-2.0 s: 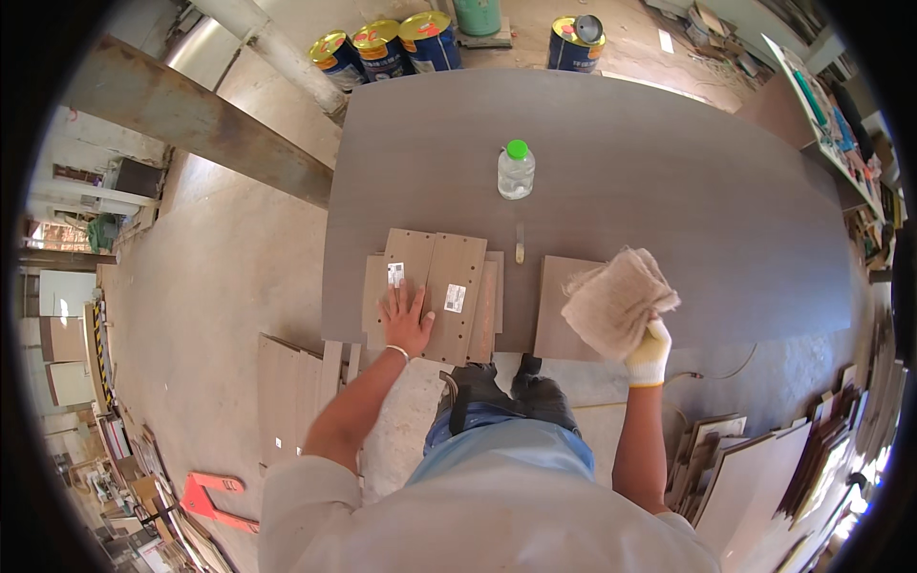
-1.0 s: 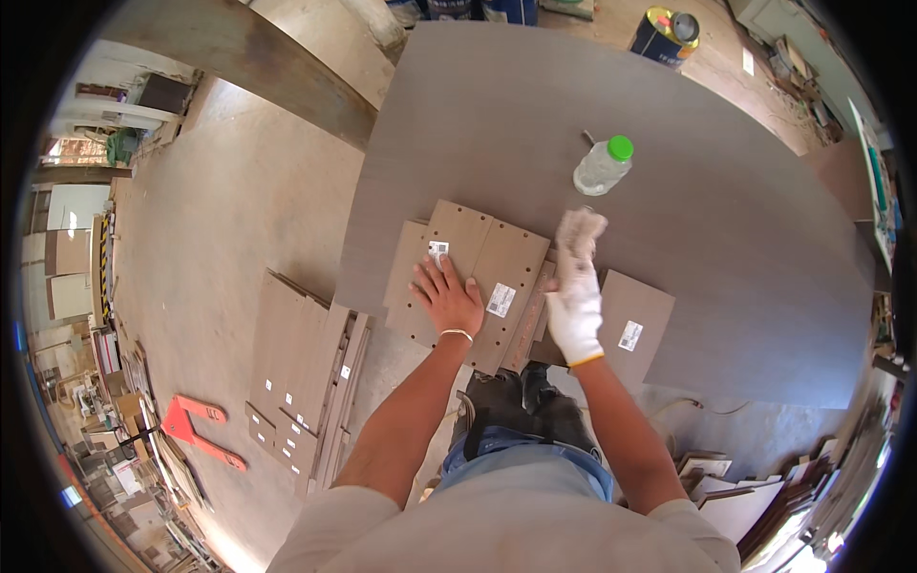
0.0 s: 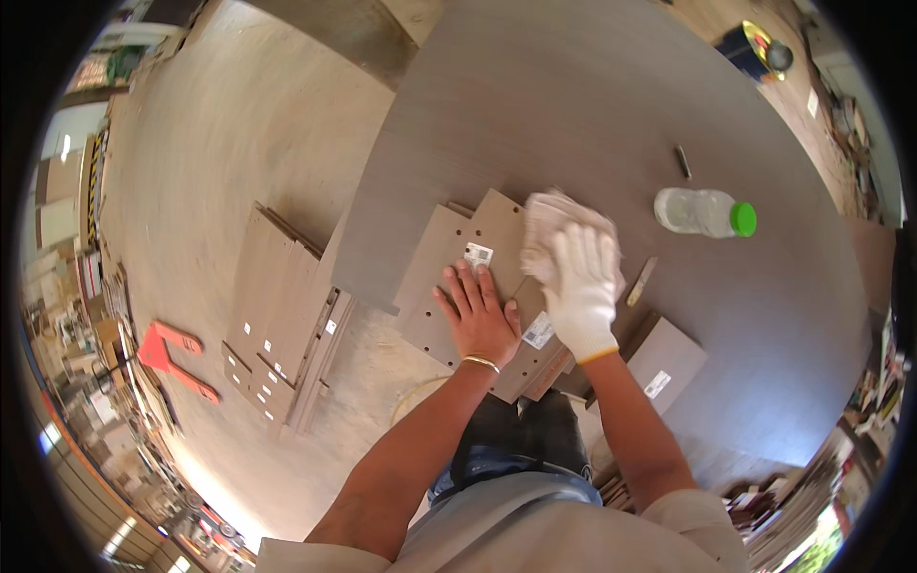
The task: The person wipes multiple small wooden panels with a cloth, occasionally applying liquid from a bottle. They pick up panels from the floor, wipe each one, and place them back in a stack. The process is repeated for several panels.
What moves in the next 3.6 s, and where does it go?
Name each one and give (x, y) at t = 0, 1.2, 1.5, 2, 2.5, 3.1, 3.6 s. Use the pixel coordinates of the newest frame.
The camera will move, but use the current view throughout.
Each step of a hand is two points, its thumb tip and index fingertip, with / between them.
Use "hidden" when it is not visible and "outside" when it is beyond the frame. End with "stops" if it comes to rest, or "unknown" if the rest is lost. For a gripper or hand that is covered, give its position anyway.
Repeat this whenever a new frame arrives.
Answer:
beige wiping cloth: (567, 239) (577, 250) (503, 229) (599, 241) (574, 295) (544, 275) (554, 244)
left hand: (509, 303)/(478, 266) (504, 299)/(474, 262) (514, 308)/(480, 267) (508, 299)/(478, 259) (511, 297)/(480, 260) (518, 298)/(490, 258) (515, 325)/(468, 286)
right hand: (552, 277)/(561, 241) (551, 284)/(565, 247) (485, 273)/(485, 235) (561, 291)/(578, 254) (551, 328)/(561, 295) (537, 315)/(527, 285) (537, 296)/(530, 258)

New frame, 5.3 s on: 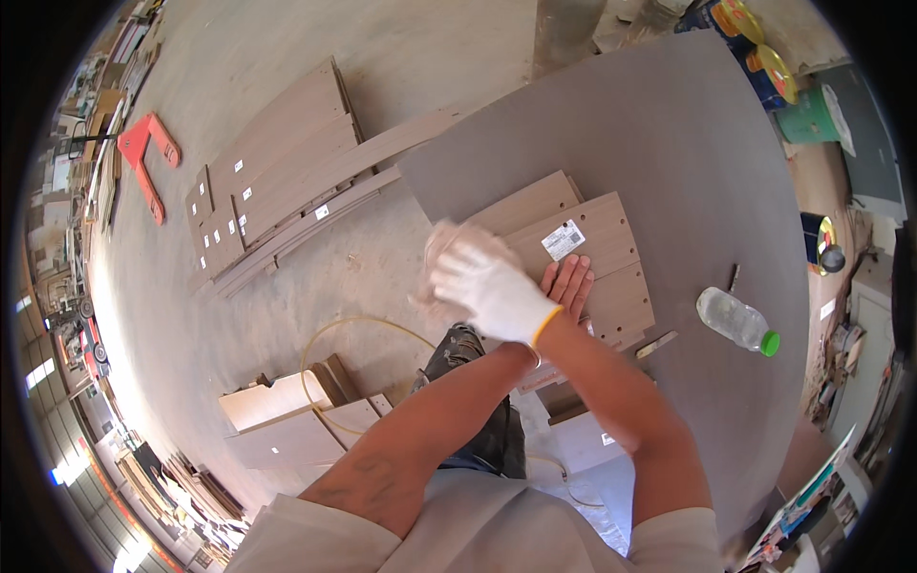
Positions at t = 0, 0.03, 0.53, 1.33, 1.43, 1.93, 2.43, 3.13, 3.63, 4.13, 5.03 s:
beige wiping cloth: (466, 265) (468, 257) (618, 193) (506, 312) (479, 280) (525, 351) (397, 237) (521, 339) (483, 292) (643, 336) (396, 386)
left hand: (587, 319)/(589, 270) (582, 317)/(587, 269) (588, 320)/(589, 270) (581, 302)/(620, 308) (579, 302)/(618, 306) (587, 288)/(623, 291) (592, 290)/(627, 297) (593, 286)/(628, 293) (587, 292)/(623, 295) (581, 294)/(609, 291) (598, 290)/(627, 299)
right hand: (466, 305)/(447, 287) (477, 293)/(460, 273) (613, 228)/(617, 203) (459, 318)/(494, 304) (440, 280)/(475, 262) (485, 312)/(509, 311) (367, 243)/(390, 230) (487, 310)/(514, 316) (463, 291)/(494, 295) (605, 317)/(635, 332) (394, 410)/(405, 398)

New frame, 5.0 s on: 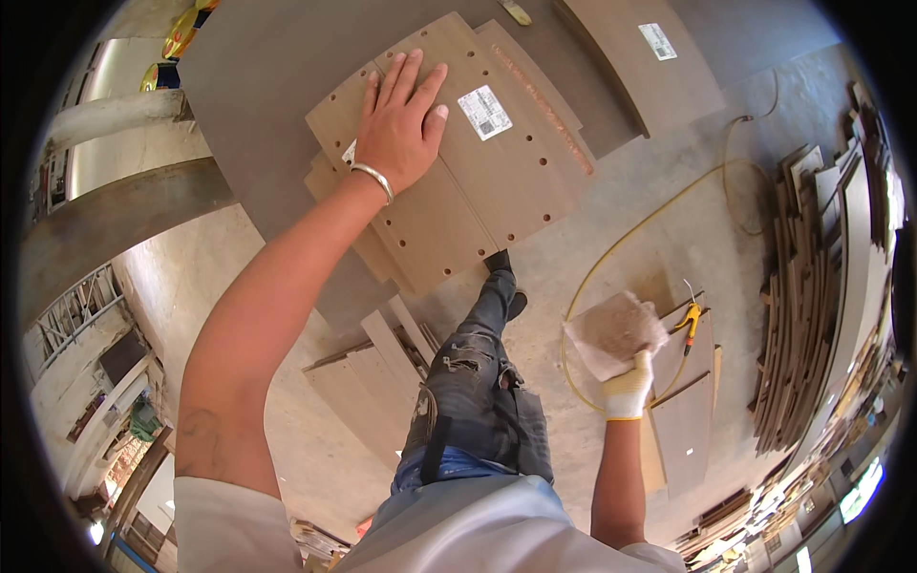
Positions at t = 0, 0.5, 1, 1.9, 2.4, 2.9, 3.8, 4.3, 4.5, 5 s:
beige wiping cloth: (616, 334) (531, 207) (446, 169) (653, 320) (710, 239) (746, 165) (737, 169) (740, 159) (749, 165) outside
narrow drilled wooden panel: (401, 186) (401, 186) (401, 186) (401, 186) (343, 209) (379, 192) (380, 189) (398, 180) (402, 185) (408, 173)
narrow drilled wooden panel: (491, 133) (491, 133) (491, 133) (491, 133) (491, 133) (491, 133) (455, 153) (492, 127) (484, 131) (488, 117)
left hand: (439, 104)/(443, 64) (414, 95)/(416, 50) (416, 90)/(429, 55) (428, 145)/(368, 114) (365, 237)/(323, 242) (458, 182)/(398, 176) (456, 235)/(425, 223) (489, 186)/(432, 168) (487, 192)/(437, 171) (484, 194)/(446, 165)
right hand: (643, 341)/(634, 322) (521, 287)/(523, 234) (442, 238)/(430, 180) (677, 332)/(670, 304) (734, 237)/(717, 213) (770, 173)/(753, 151) (759, 164)/(740, 145) (766, 158)/(746, 137) (784, 159)/(757, 137) (780, 20)/outside

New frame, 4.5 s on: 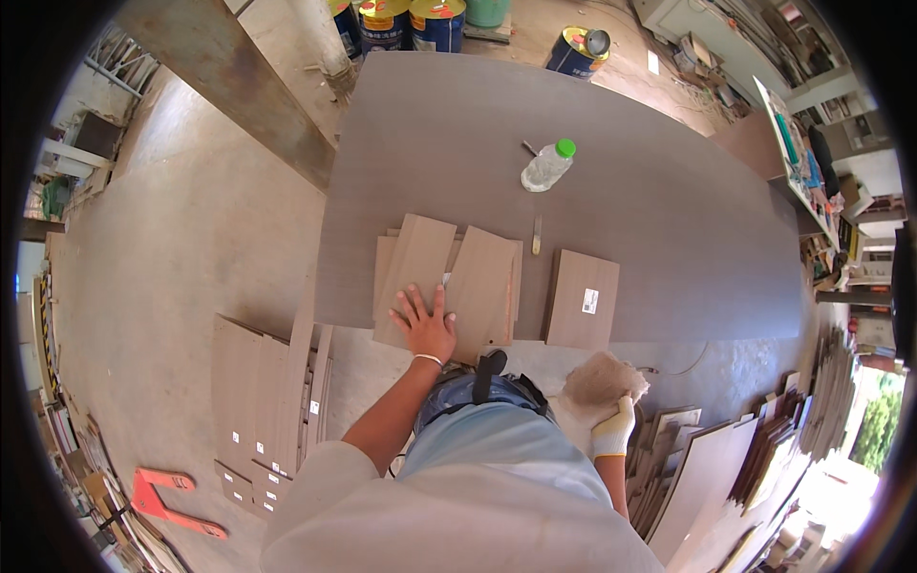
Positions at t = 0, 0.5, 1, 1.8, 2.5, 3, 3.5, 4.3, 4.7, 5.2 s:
beige wiping cloth: (602, 387) (631, 293) (609, 278) (567, 268) (585, 265) (559, 299) (546, 304) (616, 265) (614, 226) (571, 202)
clear bottle with green cap: (547, 166) (547, 166) (547, 166) (547, 166) (547, 166) (547, 166) (547, 166) (548, 168) (576, 180) (528, 169)
narrow drilled wooden panel: (415, 278) (421, 274) (395, 272) stops
left hand: (452, 316)/(438, 287) (449, 315)/(444, 287) (549, 313)/(530, 279) (551, 286)/(554, 256) (585, 282)/(577, 268) (573, 270)/(560, 263) (565, 279)/(555, 269) (537, 194)/(518, 161) (538, 194)/(542, 174) (485, 183)/(495, 169)
right hand: (626, 392)/(619, 375) (657, 321)/(644, 296) (616, 288)/(611, 271) (621, 333)/(584, 314) (655, 278)/(632, 241) (605, 272)/(551, 266) (577, 298)/(540, 267) (628, 277)/(620, 258) (632, 226)/(613, 220) (587, 199)/(571, 197)

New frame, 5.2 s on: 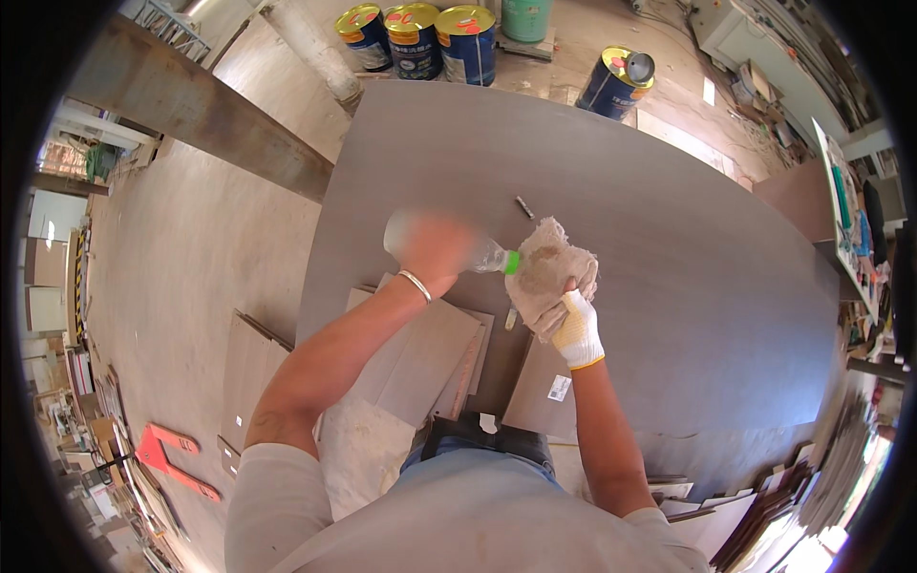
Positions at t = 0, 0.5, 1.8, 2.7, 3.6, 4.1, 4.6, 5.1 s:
beige wiping cloth: (552, 278) (513, 270) (417, 318) (399, 290) (458, 316) (454, 370) (466, 312) (403, 282)
clear bottle with green cap: (480, 255) (434, 238) (425, 232) stops
left hand: (448, 255)/(461, 240) (441, 256)/(433, 228) (421, 372)/(390, 353) (418, 372)/(384, 355) unknown
right hand: (567, 280)/(557, 269) (555, 267)/(529, 254) (404, 336)/(399, 326) (398, 313)/(393, 296) (445, 341)/(443, 319) (447, 389)/(440, 367) (449, 346)/(443, 323) (421, 308)/(401, 289)

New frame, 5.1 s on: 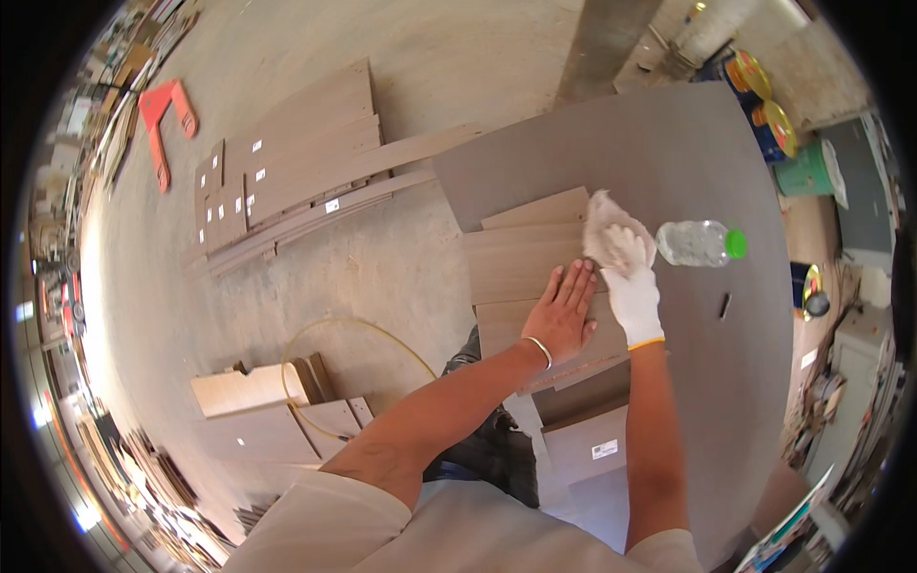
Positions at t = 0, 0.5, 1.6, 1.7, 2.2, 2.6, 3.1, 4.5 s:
beige wiping cloth: (616, 236) (495, 266) (649, 321) (621, 316) (556, 321) (543, 311) (494, 323) (491, 310)
left hand: (593, 321)/(591, 278) (601, 317)/(602, 274) (572, 314)/(580, 265) (502, 293)/(522, 251) (624, 321)/(651, 317) (622, 304)/(649, 295) (619, 295)/(639, 291) (620, 288)/(638, 284)
right hand: (602, 273)/(606, 238) (508, 308)/(478, 297) (637, 336)/(655, 313) (594, 339)/(612, 308) (529, 335)/(545, 308) (499, 314)/(514, 299) (467, 333)/(477, 312) (446, 309)/(471, 286)

